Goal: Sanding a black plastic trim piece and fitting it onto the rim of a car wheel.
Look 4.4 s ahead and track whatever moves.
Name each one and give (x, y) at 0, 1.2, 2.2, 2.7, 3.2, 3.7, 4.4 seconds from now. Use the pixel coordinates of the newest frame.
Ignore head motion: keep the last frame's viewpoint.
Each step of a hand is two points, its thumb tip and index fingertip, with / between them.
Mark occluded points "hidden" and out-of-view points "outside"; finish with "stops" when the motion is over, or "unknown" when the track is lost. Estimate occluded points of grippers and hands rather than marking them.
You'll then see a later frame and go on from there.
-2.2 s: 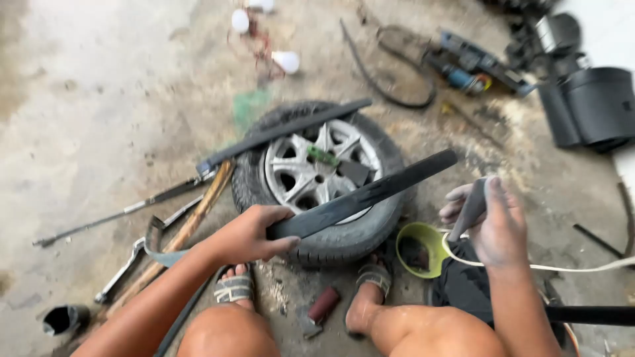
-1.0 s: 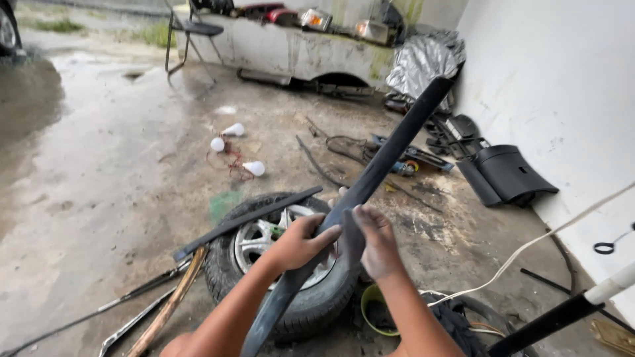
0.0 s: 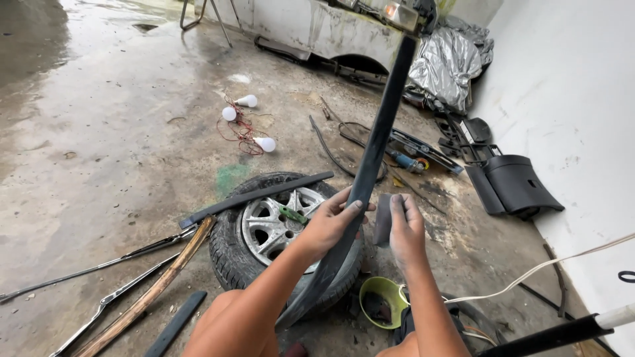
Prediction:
long curved black plastic trim strip: (358, 196) (357, 208) (354, 215) (343, 224) (333, 224) (342, 223) (331, 211)
folded grey-blue sandpaper: (383, 218) (385, 222) (431, 264) (378, 208) (371, 190) (359, 201) (344, 201)
left hand: (362, 204)/(364, 185) (356, 218)/(362, 197) (348, 223)/(357, 210) (346, 236)/(345, 219) (339, 237)/(329, 228) (348, 233)/(340, 226) (342, 205)/(337, 211)
right hand: (394, 195)/(386, 211) (372, 213)/(379, 189) (447, 269)/(417, 242) (367, 196)/(373, 211) (367, 176)/(369, 192) (363, 178)/(364, 188) (345, 194)/(352, 193)

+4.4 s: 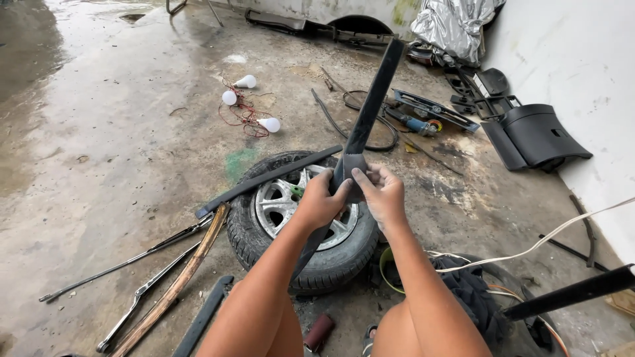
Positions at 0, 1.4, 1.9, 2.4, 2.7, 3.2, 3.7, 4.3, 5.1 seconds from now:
long curved black plastic trim strip: (339, 188) (346, 185) (332, 186) (353, 192) (374, 195) (375, 202) (366, 201) (376, 205) (374, 201)
folded grey-blue sandpaper: (351, 177) (363, 174) (343, 172) (362, 179) (391, 168) (399, 165) (376, 179) (385, 173) (393, 172)
left hand: (349, 181)/(345, 188) (343, 183)/(353, 180) (335, 177)/(346, 166) (354, 186)/(365, 181) (369, 192)/(373, 209) (379, 206)/(376, 221) (367, 202)/(368, 208) (392, 208)/(370, 211) (382, 206)/(390, 202)
right hand: (352, 169)/(360, 167) (352, 167)/(411, 148) (342, 182)/(345, 166) (351, 161)/(364, 171) (399, 149)/(382, 158) (404, 142)/(392, 149) (380, 150)/(380, 168) (395, 148)/(378, 164) (388, 155)/(383, 167)

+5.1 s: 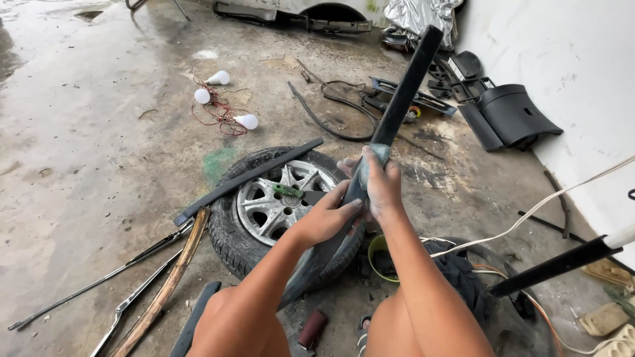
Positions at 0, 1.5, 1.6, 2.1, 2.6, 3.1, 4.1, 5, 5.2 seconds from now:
long curved black plastic trim strip: (354, 195) (358, 204) (357, 208) (349, 215) (340, 215) (344, 217) (338, 214) (351, 221) (342, 223)
folded grey-blue sandpaper: (371, 164) (398, 166) (385, 172) (368, 176) (367, 175) (361, 176) (362, 175) (367, 176) (351, 185)
left hand: (362, 200)/(370, 195) (349, 217)/(356, 192) (349, 223)/(352, 199) (346, 214)/(337, 207) (343, 225)/(334, 218) (342, 229)/(333, 214) (339, 226)/(331, 223) (339, 235)/(338, 214) (333, 227)/(328, 206)
right hand: (365, 147)/(361, 159) (384, 146)/(383, 161) (369, 158)/(373, 167) (348, 170)/(352, 174) (348, 172)/(351, 176) (346, 172)/(344, 179) (340, 170)/(341, 176) (348, 173)/(351, 175) (328, 183)/(334, 189)

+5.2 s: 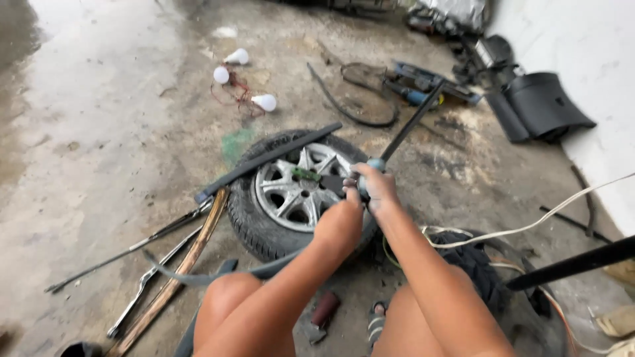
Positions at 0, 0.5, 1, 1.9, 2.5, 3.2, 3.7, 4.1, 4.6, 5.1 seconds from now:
long curved black plastic trim strip: (360, 208) (364, 206) (362, 217) (358, 209) (359, 219) (357, 213) (355, 203) (349, 191) (357, 191) (348, 180)
folded grey-blue sandpaper: (371, 171) (392, 156) (414, 150) (376, 167) (384, 163) (386, 171) (378, 160) (387, 166) (379, 155) (370, 156)
left hand: (351, 212)/(347, 190) (358, 214)/(352, 195) (372, 218)/(359, 232) (361, 216)/(351, 224) (358, 217)/(349, 216) (355, 229)/(348, 229) (365, 208)/(355, 220) (359, 200)/(352, 215) (377, 216)/(364, 208) (365, 199)/(359, 159)
right hand: (347, 168)/(352, 174) (368, 155)/(375, 161) (391, 148)/(402, 150) (353, 167)/(359, 172) (362, 158)/(369, 164) (359, 171)/(367, 174) (364, 141)/(366, 163) (427, 137)/(370, 130) (390, 146)/(373, 143) (359, 144)/(365, 151)

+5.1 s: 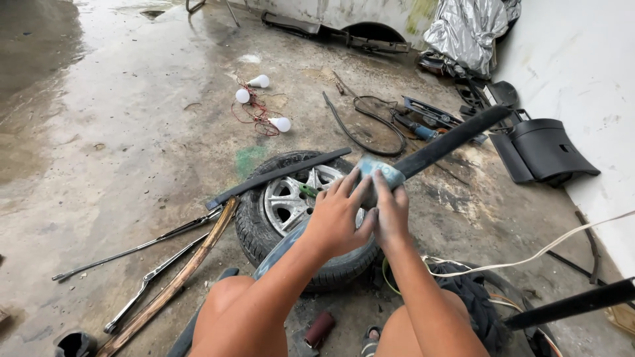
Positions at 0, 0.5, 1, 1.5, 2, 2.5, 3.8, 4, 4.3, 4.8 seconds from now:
long curved black plastic trim strip: (357, 195) (342, 187) (331, 202) (309, 203) (277, 194) (268, 257) (207, 267) (222, 237) (266, 193) (263, 207)
folded grey-blue sandpaper: (379, 176) (360, 177) (324, 166) (307, 162) (240, 168) (241, 232) (207, 248) (219, 215) (286, 179) (262, 237)
left hand: (372, 213)/(370, 177) (367, 214)/(353, 170) (323, 177)/(310, 135) (296, 171)/(303, 158) (238, 180)/(243, 166) (249, 245)/(250, 243) (208, 252)/(206, 252) (220, 219)/(218, 218) (285, 182)/(282, 177) (261, 241)/(259, 234)
right hand: (370, 164)/(375, 172) (386, 174)/(355, 178) (381, 175)/(351, 173) (350, 186)/(355, 177) (293, 196)/(298, 189) (272, 268)/(280, 272) (302, 274)/(313, 258) (305, 262)/(318, 248) (320, 255)/(332, 249) (308, 272)/(314, 260)

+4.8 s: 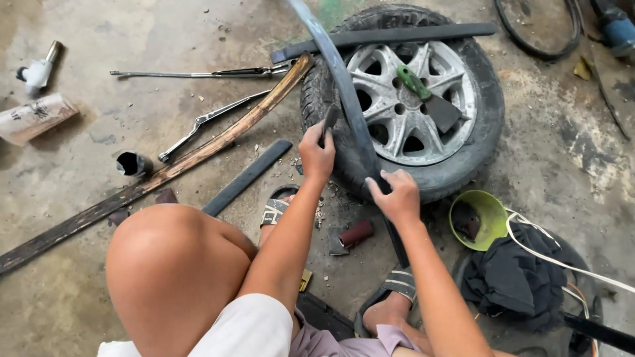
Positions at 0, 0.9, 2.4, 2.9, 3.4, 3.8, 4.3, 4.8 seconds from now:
long curved black plastic trim strip: (349, 99) (374, 120) stops
folded grey-blue sandpaper: (328, 123) (361, 126) (365, 163) (387, 206) (365, 158) (351, 148) (374, 174) (373, 161)
left hand: (326, 129)/(326, 118) (374, 154)/(370, 122) (387, 203)/(388, 159) (395, 239)/(406, 199) (385, 188)/(382, 146) (380, 176)/(373, 135) (395, 217)/(397, 169) (392, 199)/(396, 157)
right hand: (369, 182)/(380, 172) (394, 163)/(401, 169) (432, 150)/(434, 169) (433, 148)/(432, 168) (434, 150)/(433, 170) (437, 151)/(436, 169) (430, 151)/(433, 166) (432, 153)/(431, 167)

